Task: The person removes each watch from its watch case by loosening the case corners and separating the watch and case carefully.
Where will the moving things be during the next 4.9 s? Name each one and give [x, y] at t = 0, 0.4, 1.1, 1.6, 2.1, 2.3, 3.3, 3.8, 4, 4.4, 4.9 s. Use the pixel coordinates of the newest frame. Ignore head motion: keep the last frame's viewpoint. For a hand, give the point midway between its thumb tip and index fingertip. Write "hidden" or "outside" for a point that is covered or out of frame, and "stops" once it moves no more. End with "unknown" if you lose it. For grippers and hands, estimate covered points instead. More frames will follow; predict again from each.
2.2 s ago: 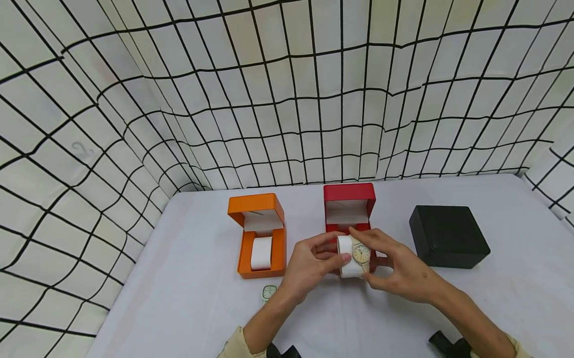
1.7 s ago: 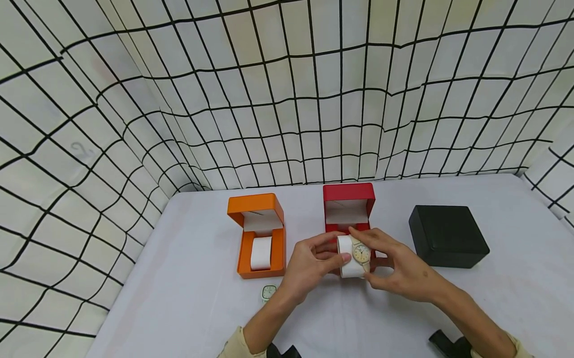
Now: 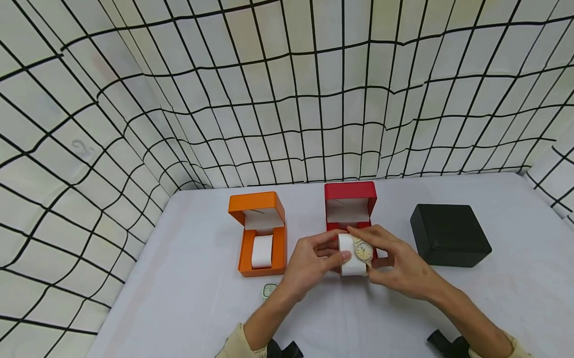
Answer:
beige wristwatch: [363, 253] [365, 253] [367, 251] [365, 251] [368, 249] [369, 243] [368, 245] [367, 253] [364, 258] [362, 267] [361, 276]
white watch cushion: [352, 255] [352, 255] [348, 256] [347, 255] [349, 254] [348, 252] [341, 248] [340, 245] stops
left hand: [335, 241] [336, 241] [333, 242] [332, 241] [334, 241] [333, 239] [327, 235] [324, 232] stops
right hand: [344, 250] [344, 250] [348, 243] [347, 241] [351, 236] [356, 233] [360, 239] [357, 241] [353, 246] [351, 255] [350, 264]

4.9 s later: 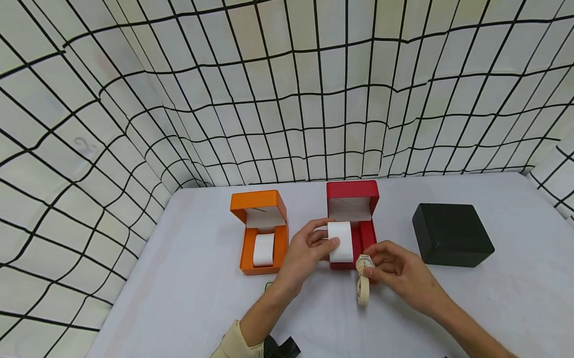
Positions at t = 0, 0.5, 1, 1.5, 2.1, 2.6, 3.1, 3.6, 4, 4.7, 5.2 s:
beige wristwatch: [363, 275] [361, 285] [360, 293] stops
white watch cushion: [340, 242] [340, 242] [341, 243] [342, 244] [343, 246] [343, 246] [343, 247] [343, 245] [349, 244] [351, 238] [350, 236]
right hand: [351, 263] [349, 270] [346, 279] [346, 282] [346, 285] [346, 288] [347, 286] [353, 266] [351, 247] stops

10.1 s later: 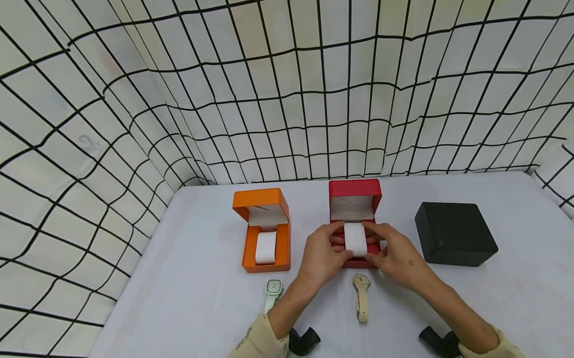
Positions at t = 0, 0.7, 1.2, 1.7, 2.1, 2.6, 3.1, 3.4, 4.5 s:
left hand: [337, 239] [337, 240] [336, 239] [337, 238] [344, 233] [365, 236] [383, 242] [390, 244] [403, 244]
right hand: [351, 239] [350, 241] [350, 241] [356, 245] [375, 236] [399, 228] [418, 225] [431, 221] [448, 225]

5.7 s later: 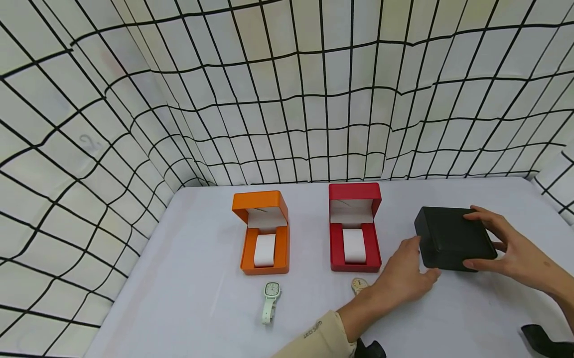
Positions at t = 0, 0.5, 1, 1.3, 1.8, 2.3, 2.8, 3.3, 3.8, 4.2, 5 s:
black watch box: [455, 239] [455, 238] [456, 239] [457, 237] [457, 236] [457, 235] [456, 234] [455, 231] [455, 230] stops
right hand: [449, 237] [450, 236] [451, 233] [451, 227] [452, 218] [453, 214] [455, 205] [460, 195] [459, 196] [455, 198] [453, 190]

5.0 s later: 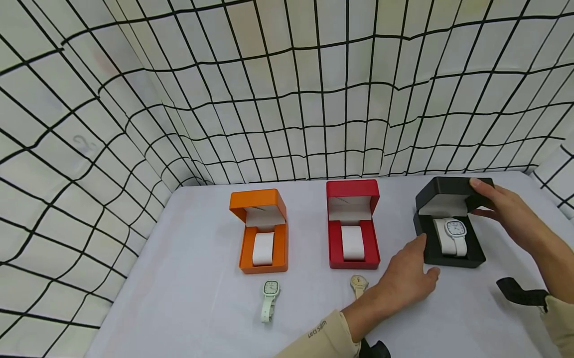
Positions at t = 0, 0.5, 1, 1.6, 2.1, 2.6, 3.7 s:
right hand: [451, 186] [464, 183] [466, 181] [465, 180] [470, 203] [450, 223] [438, 236]

